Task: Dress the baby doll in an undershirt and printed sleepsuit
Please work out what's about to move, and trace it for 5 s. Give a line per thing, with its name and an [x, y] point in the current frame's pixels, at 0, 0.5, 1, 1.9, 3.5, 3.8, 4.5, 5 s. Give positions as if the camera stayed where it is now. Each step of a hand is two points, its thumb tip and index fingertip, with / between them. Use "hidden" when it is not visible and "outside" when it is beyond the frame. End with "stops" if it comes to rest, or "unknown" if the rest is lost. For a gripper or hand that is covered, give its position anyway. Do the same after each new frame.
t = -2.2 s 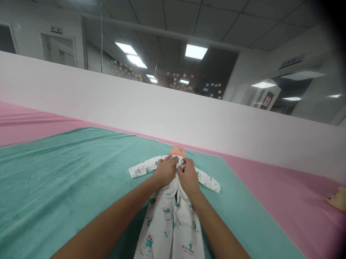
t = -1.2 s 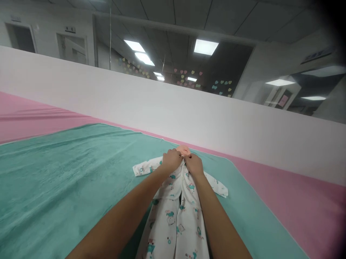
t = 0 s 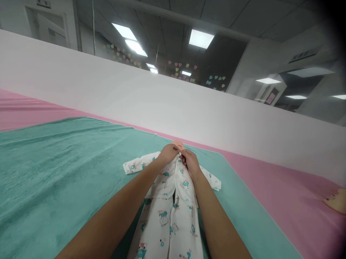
left hand: [180, 151]/[179, 155] [180, 151]/[180, 154] [179, 153]/[178, 155] [176, 155]/[180, 155] [173, 152]/[175, 152] [165, 153]/[166, 153] [132, 161]/[129, 159] [136, 164]/[133, 163]
right hand: [182, 151]/[181, 155] [182, 152]/[181, 156] [183, 152]/[181, 155] [182, 155]/[179, 152] [185, 153]/[184, 152] [191, 161]/[188, 160] [218, 178]/[219, 180] [219, 177]/[218, 173]

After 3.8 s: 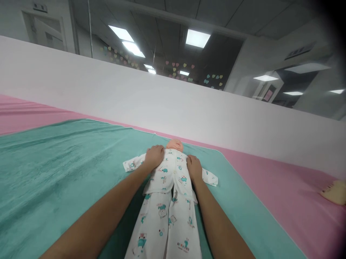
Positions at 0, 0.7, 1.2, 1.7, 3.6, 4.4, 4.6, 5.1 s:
white printed sleepsuit: [171, 184] [170, 188] [171, 187] [171, 188] [170, 188] [175, 192] stops
left hand: [163, 150]/[164, 151] [131, 159]/[128, 157] [135, 162]/[133, 161] [135, 160]/[135, 156] [127, 158]/[126, 152] [168, 219]/[158, 225] stops
right hand: [189, 158]/[186, 157] [215, 173]/[216, 175] [216, 172]/[216, 169] [218, 172]/[218, 167] [245, 215]/[239, 169] [172, 233]/[182, 246] stops

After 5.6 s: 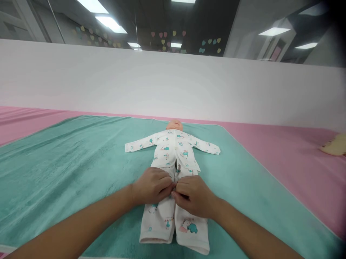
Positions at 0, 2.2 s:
baby doll: [175, 144] [171, 131]
white printed sleepsuit: [175, 165] [170, 147]
right hand: [176, 192]/[186, 199] [180, 139]/[184, 131]

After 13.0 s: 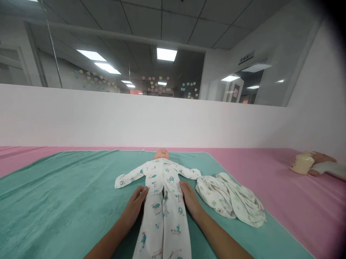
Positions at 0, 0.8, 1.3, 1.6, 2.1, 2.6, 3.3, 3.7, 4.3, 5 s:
left hand: [148, 188]/[146, 198] [154, 170]/[159, 160] [156, 171]/[162, 161] [155, 171]/[162, 161] [155, 171]/[162, 159] [155, 171]/[161, 159] [155, 169]/[162, 161] [155, 170]/[165, 164] [156, 174]/[162, 169] [157, 174]/[163, 171]
right hand: [182, 183]/[180, 190] [159, 162]/[160, 163] [168, 160]/[166, 164] [166, 159]/[165, 163] [165, 162]/[164, 163] [166, 162]/[163, 162] [166, 162]/[165, 163] [168, 162]/[170, 161] [164, 175]/[166, 180] [168, 170]/[169, 175]

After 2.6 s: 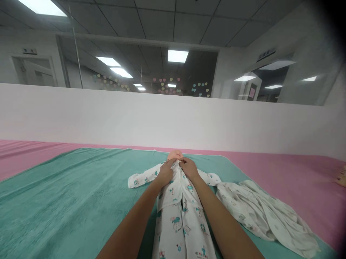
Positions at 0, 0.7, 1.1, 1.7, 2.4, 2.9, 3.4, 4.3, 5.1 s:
white printed sleepsuit: [179, 199] [179, 198] [179, 199] [179, 202] [179, 202] [180, 205] [179, 206] [182, 206] [177, 200]
left hand: [170, 172]/[177, 159] [170, 170]/[177, 162] [171, 171]/[181, 165] [172, 176]/[179, 170] [173, 176]/[180, 172] [173, 184]/[183, 182] [173, 190]/[183, 184] [176, 198]/[181, 202] [135, 175]/[133, 182]
right hand: [182, 163]/[178, 163] [182, 163]/[180, 164] [185, 163]/[186, 162] [181, 177]/[183, 183] [185, 172]/[186, 177] [188, 183]/[191, 189] [183, 193]/[184, 198] [203, 184]/[203, 192] [202, 179]/[201, 171]

